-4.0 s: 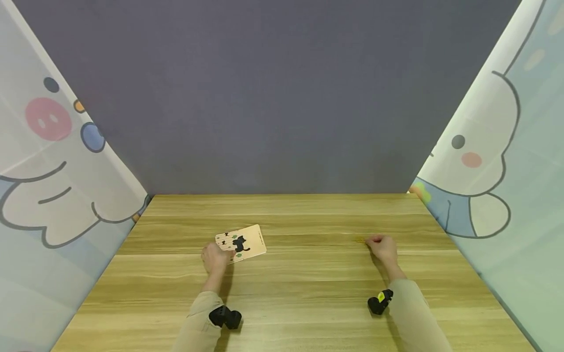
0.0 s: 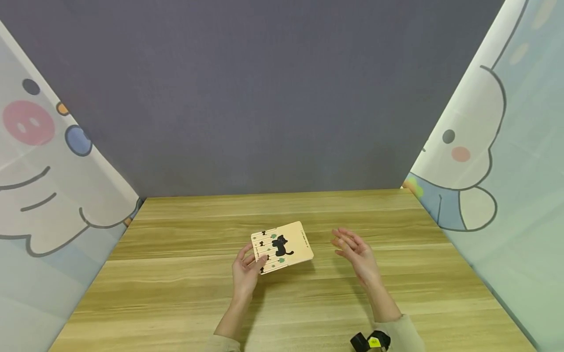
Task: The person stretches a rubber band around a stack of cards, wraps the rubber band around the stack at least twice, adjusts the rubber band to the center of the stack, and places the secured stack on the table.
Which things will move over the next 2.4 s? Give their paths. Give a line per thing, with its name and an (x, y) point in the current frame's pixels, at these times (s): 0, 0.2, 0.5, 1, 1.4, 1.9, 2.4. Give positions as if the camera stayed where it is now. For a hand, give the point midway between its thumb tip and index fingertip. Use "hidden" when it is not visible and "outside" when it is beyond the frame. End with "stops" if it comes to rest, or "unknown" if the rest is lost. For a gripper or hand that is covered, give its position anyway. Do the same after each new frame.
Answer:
right hand: (342, 241) (342, 245) (339, 247) (333, 249) (334, 245) (327, 253) (323, 256)

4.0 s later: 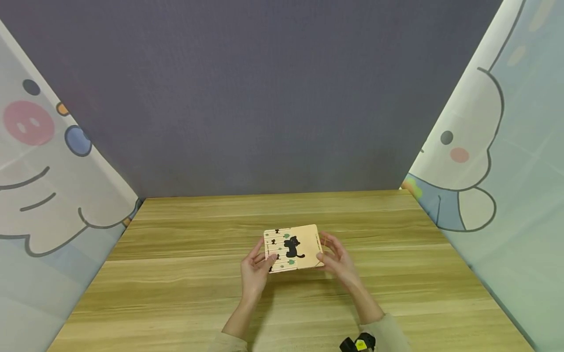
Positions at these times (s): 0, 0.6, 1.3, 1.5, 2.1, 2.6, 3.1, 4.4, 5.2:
stack of cream cards with black cat design: (293, 247) (294, 252) (297, 257) (297, 257) (299, 260) (301, 263) (303, 266) (295, 262) (290, 259)
yellow rubber band: (323, 246) (318, 249) (317, 249) (318, 248) (320, 260) (323, 265) (325, 269) (314, 266) (309, 261)
left hand: (267, 251) (269, 255) (271, 257) (271, 257) (274, 257) (275, 260) (277, 261) (270, 259) (264, 258)
right hand: (320, 248) (318, 237) (318, 213) (317, 209) (316, 207) (310, 210) (321, 224) (310, 248) (309, 258)

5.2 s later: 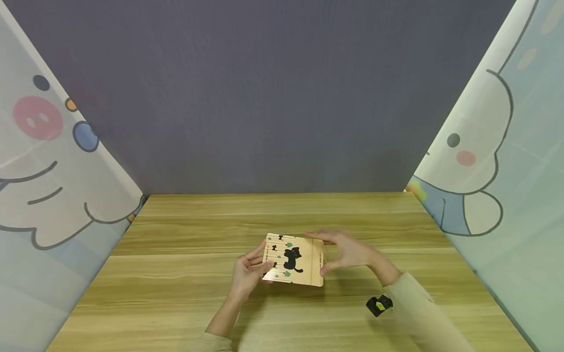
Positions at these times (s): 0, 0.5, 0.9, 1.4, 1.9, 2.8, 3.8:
stack of cream cards with black cat design: (293, 259) (291, 255) (290, 253) (290, 249) (289, 245) (291, 242) (289, 236)
yellow rubber band: (312, 261) (311, 257) (310, 255) (311, 251) (310, 246) (307, 240) (307, 234)
left hand: (267, 257) (264, 253) (262, 252) (261, 250) (261, 247) (263, 244) (263, 236)

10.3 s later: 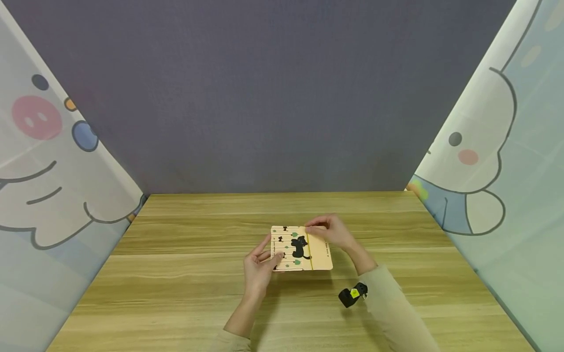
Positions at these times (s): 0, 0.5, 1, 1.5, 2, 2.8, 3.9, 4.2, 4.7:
stack of cream cards with black cat design: (300, 247) (301, 246) (301, 249) (300, 249) (299, 247) (294, 242) stops
yellow rubber band: (309, 247) (309, 246) (308, 249) (307, 249) (305, 247) (300, 241) stops
left hand: (275, 248) (274, 247) (275, 249) (273, 249) (271, 248) (266, 245) stops
right hand: (305, 232) (306, 228) (302, 233) (302, 231) (317, 223) (334, 248) (306, 269) (305, 269) (296, 269)

